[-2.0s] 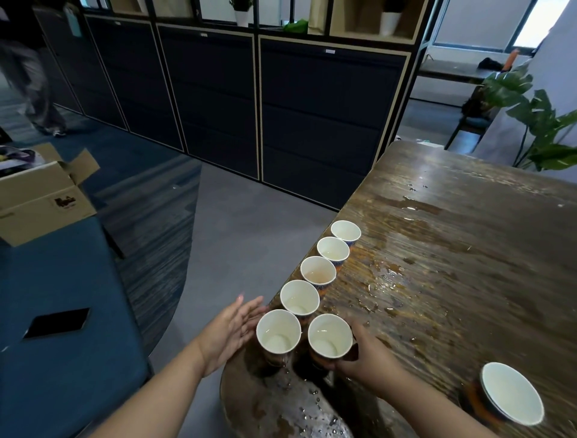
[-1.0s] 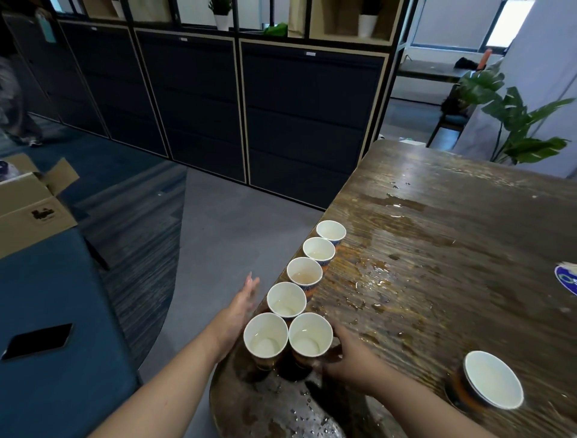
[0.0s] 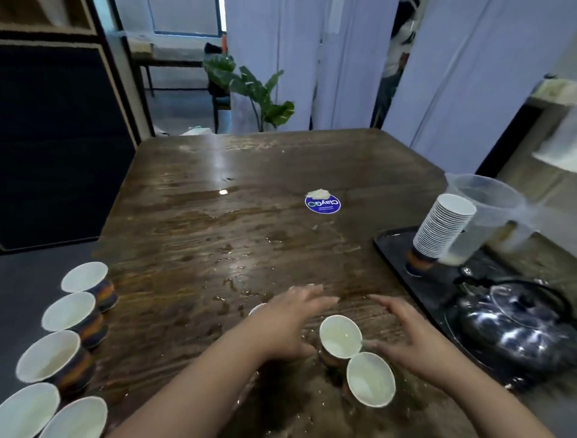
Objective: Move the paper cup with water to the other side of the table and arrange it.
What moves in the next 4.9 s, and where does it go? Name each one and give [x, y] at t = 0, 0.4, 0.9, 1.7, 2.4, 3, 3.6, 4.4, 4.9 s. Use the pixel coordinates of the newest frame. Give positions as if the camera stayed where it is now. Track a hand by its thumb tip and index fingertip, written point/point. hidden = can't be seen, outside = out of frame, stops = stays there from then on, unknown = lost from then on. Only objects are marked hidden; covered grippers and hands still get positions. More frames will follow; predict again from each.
orange and blue paper cup: [340, 341] [349, 345] [348, 334] [131, 354] outside outside outside outside outside
orange and blue paper cup: [369, 380] [373, 380] [381, 372] [258, 270] [136, 371] [124, 365] [94, 372] stops
left hand: [318, 348]/[342, 293] [331, 363]/[366, 315] [342, 352]/[352, 313] [169, 358]/[150, 288] outside outside outside outside outside
right hand: [358, 351]/[364, 297] [368, 413]/[370, 329] [371, 395]/[385, 365] [252, 290]/[266, 250] [129, 396]/[145, 342] [136, 386]/[143, 348] [110, 391]/[108, 359] [140, 413]/[122, 351] [147, 389]/[122, 344]

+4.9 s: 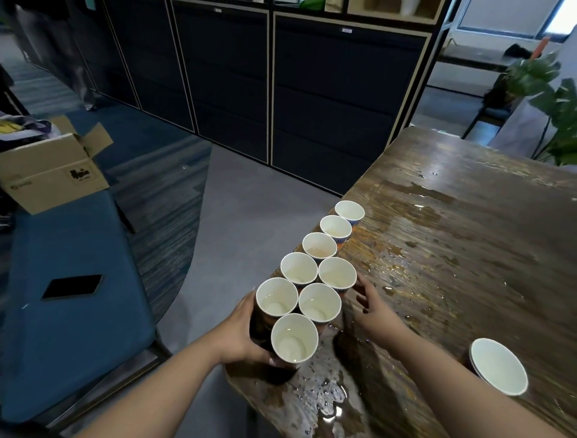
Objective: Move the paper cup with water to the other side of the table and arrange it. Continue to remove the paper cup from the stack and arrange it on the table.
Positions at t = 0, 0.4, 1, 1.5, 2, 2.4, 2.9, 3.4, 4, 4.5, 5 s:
orange and blue paper cup: [498, 367] [498, 367] [493, 366] [531, 366] [561, 347] [544, 349] [548, 354] stops
orange and blue paper cup: [474, 386] [474, 386] [474, 386] [500, 384] [532, 405] [535, 397] [550, 395] stops
left hand: [283, 365]/[270, 284] [265, 264]/[269, 231] [451, 379]/[463, 316] [512, 412]/[517, 372] outside/[531, 386] outside/[525, 384] outside outside outside outside outside
right hand: [357, 317]/[355, 273] [402, 292]/[396, 276] [500, 369]/[532, 380] [563, 385]/[576, 396] outside [567, 351]/outside outside outside outside outside outside

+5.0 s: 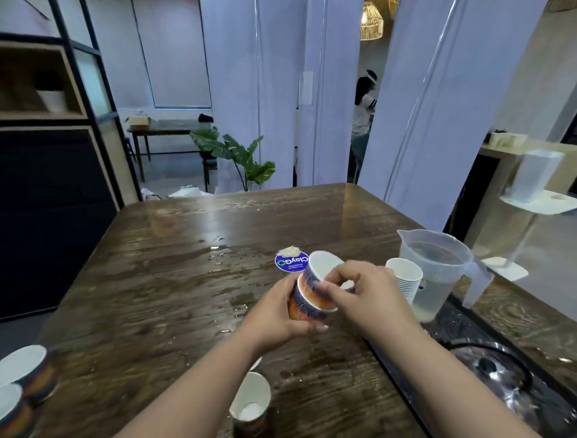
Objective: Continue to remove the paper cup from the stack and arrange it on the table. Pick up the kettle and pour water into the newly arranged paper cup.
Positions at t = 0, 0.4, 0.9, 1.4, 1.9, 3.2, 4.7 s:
orange and blue paper cup: [307, 305] [207, 291] [206, 327] [217, 332] [233, 329] [235, 325] [235, 325]
orange and blue paper cup: [323, 278] [299, 341] outside outside outside hidden [264, 431]
steel kettle with black handle: [487, 384] [487, 384] [487, 384] [487, 384] [487, 384] [475, 392] [380, 354]
left hand: [328, 330]/[318, 280] [221, 312]/[205, 279] [214, 350]/[202, 319] [229, 349]/[210, 323] [215, 355]/[225, 328] [409, 338]/[416, 322] [212, 294]/[217, 305]
right hand: [312, 281]/[327, 298] [301, 351]/[308, 357] outside/[300, 432] outside/[291, 436] outside/[279, 434] [500, 344]/[502, 354] [401, 299]/[388, 289]

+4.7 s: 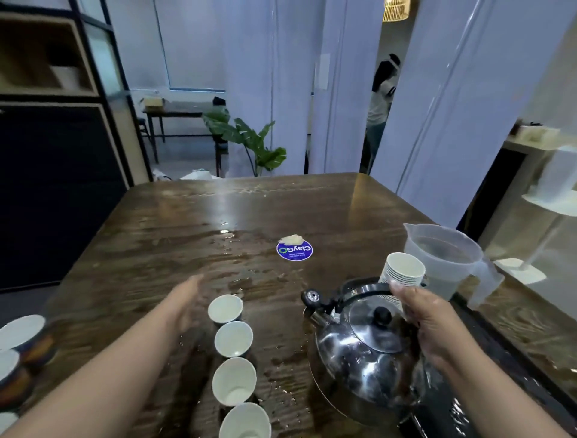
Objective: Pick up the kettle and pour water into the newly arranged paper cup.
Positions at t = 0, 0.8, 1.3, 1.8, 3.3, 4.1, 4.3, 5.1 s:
steel kettle with black handle: [370, 350] [284, 302] [282, 300] [284, 302] [296, 337] [295, 354] [298, 366] [301, 383]
left hand: [205, 277]/[210, 289] [207, 300]/[226, 320] [209, 300]/[232, 316] [208, 303]/[232, 316] [204, 322]/[232, 335] [201, 335]/[230, 346] [202, 338]/[230, 350] [200, 342]/[228, 355]
right hand: [394, 295]/[385, 284] [276, 253]/[305, 262] [267, 255]/[289, 261] [266, 257]/[290, 262] [270, 289]/[311, 288] [279, 298]/[316, 303] [276, 309]/[313, 311] [268, 330]/[310, 330]

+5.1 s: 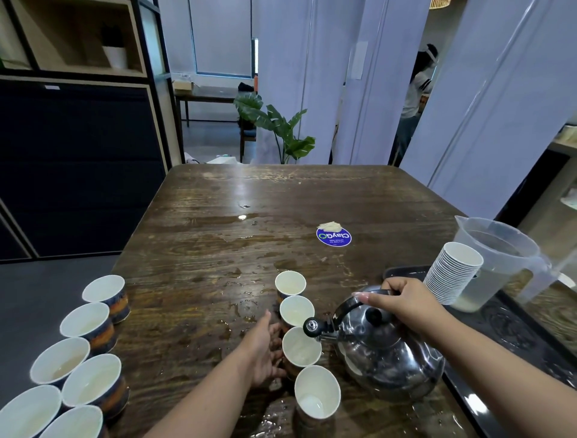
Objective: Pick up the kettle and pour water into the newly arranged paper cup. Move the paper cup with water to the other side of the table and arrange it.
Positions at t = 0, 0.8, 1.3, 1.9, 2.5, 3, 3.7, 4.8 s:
steel kettle with black handle: [388, 346] [404, 382] [407, 392] [418, 398] [478, 423] [554, 402] [556, 387] [503, 367]
left hand: [268, 310]/[288, 324] [284, 332]/[308, 357] [286, 332]/[307, 355] [288, 321]/[308, 344] [467, 356]/[466, 322] [570, 364]/[548, 325] [560, 348]/[541, 323] [281, 415]/[280, 377]
right hand: [355, 298]/[389, 302] [381, 337]/[420, 344] [385, 349]/[421, 354] [391, 349]/[425, 355] [488, 347]/[513, 375] outside/[560, 348] [571, 331]/[546, 357] [351, 352]/[356, 320]

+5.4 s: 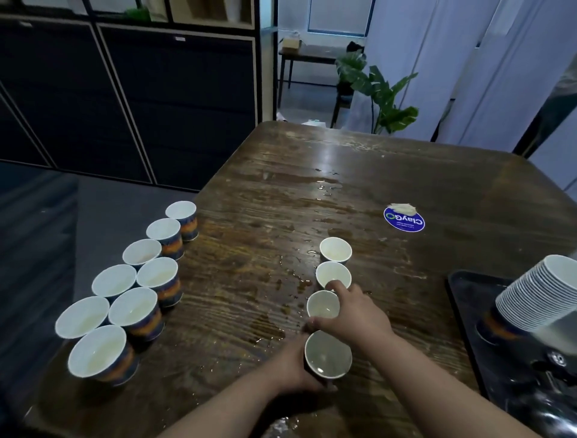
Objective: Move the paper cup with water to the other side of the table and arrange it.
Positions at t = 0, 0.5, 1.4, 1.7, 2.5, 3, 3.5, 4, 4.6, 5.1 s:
orange and blue paper cup: [323, 308] [308, 311] [253, 282] [221, 255] [189, 228] [179, 223] [168, 218] stops
orange and blue paper cup: [327, 357] [247, 334] [178, 252] [82, 202] [52, 187] [153, 198] [200, 220] [202, 258] [194, 253] [183, 251]
left hand: [338, 393]/[330, 346] [260, 360]/[255, 326] [202, 277]/[190, 252] [122, 231]/[107, 202] [86, 206]/[77, 181] [177, 225]/[169, 196] [198, 248]/[204, 205] [110, 219]/[132, 232] [135, 216]/[162, 234] [129, 209]/[161, 236]
right hand: [306, 318]/[327, 288] [289, 318]/[315, 285] [237, 291]/[260, 264] [208, 264]/[232, 236] [179, 240]/[192, 223] [147, 225]/[171, 186] [191, 237]/[211, 215] [195, 278]/[210, 257] [191, 278]/[203, 258] [190, 276]/[196, 255]

